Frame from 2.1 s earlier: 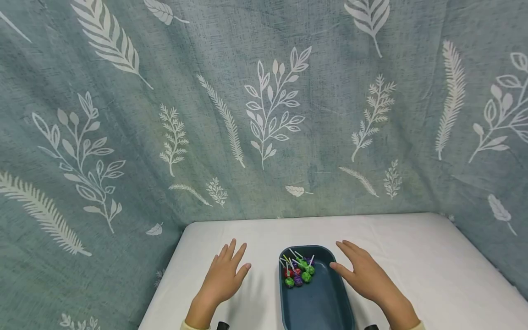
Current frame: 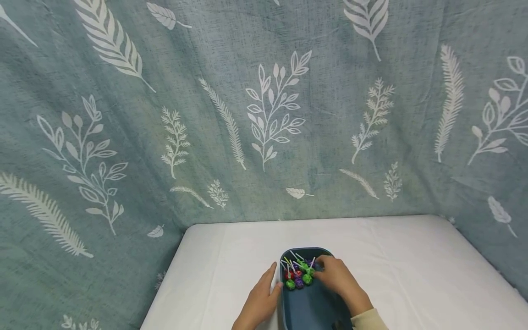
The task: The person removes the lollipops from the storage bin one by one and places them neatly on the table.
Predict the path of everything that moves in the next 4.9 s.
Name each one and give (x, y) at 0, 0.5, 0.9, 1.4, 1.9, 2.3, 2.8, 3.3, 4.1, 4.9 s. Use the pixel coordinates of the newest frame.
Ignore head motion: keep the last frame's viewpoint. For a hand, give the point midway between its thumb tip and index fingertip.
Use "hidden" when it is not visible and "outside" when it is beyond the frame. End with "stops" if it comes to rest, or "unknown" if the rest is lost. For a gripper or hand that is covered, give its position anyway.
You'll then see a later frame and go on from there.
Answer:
green lollipop: (308, 277) (308, 277) (307, 277) (305, 277) (302, 276) (303, 276) (304, 271) (304, 265) (311, 256) (326, 252)
right hand: (318, 263) (316, 267) (314, 270) (310, 272) (306, 274) (309, 273) (310, 268) (310, 261) (316, 252) (330, 247)

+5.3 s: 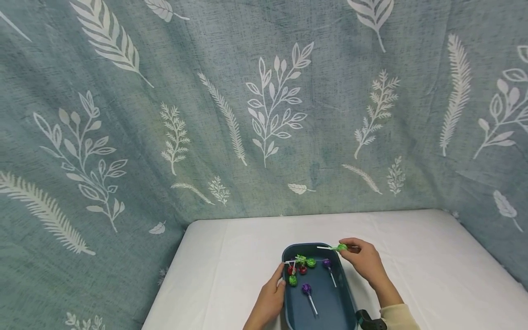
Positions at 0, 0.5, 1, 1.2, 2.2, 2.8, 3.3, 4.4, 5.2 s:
green lollipop: (340, 247) (353, 250) (366, 258) (365, 262) (360, 260) stops
right hand: (343, 243) (355, 245) (367, 251) (368, 256) (365, 255) (361, 242) (349, 237) (323, 246) (319, 253)

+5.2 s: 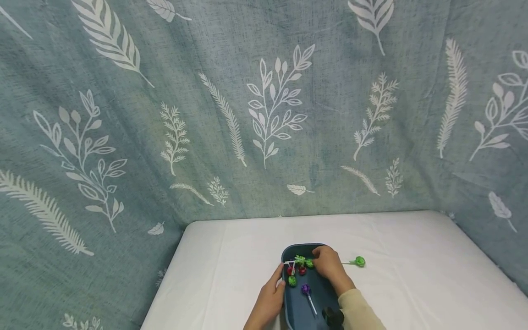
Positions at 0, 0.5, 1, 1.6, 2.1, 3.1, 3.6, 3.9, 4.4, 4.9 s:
green lollipop: (309, 263) (308, 262) (306, 263) (309, 258) (312, 254) (325, 251) (337, 251) (346, 252) (358, 255) (363, 260)
right hand: (318, 253) (314, 258) (313, 259) (314, 254) (316, 250) (331, 247) (343, 247) (350, 247) (361, 249) (367, 255)

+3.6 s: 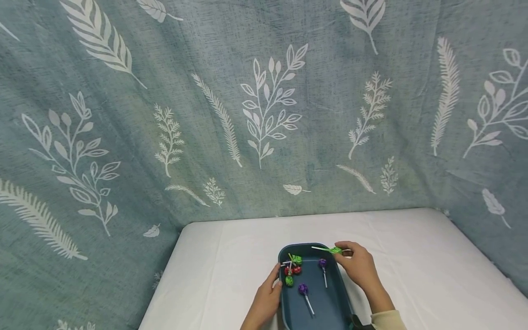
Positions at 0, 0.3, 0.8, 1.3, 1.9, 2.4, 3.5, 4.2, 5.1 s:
green lollipop: (333, 250) (342, 251) (353, 254) (359, 259) (359, 267) stops
right hand: (339, 246) (346, 246) (357, 248) (363, 254) (364, 262) (363, 265) (367, 263) (363, 265) (364, 255)

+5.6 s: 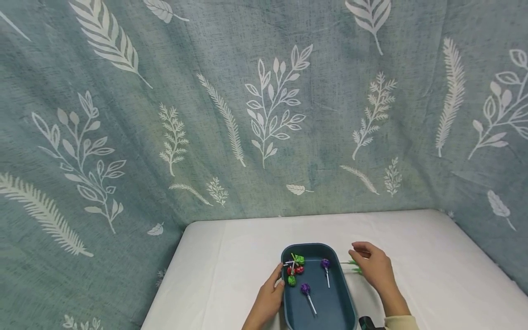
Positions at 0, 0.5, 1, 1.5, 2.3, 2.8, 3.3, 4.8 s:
right hand: (354, 243) (339, 240) (321, 241) (312, 246) (306, 252) (304, 256) (304, 257) (313, 249)

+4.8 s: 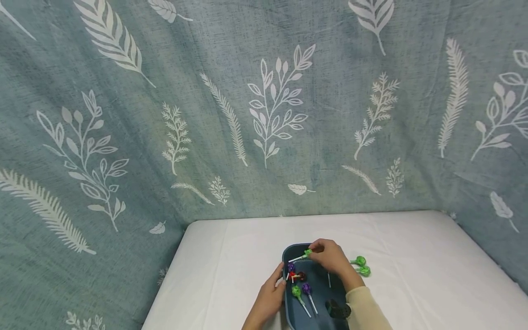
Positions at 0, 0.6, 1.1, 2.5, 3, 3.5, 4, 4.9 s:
green lollipop: (306, 254) (312, 251) (319, 252) (355, 262) (367, 270) (371, 278) (368, 279) (365, 279)
right hand: (314, 249) (320, 246) (326, 248) (359, 255) (372, 264) (376, 273) stops

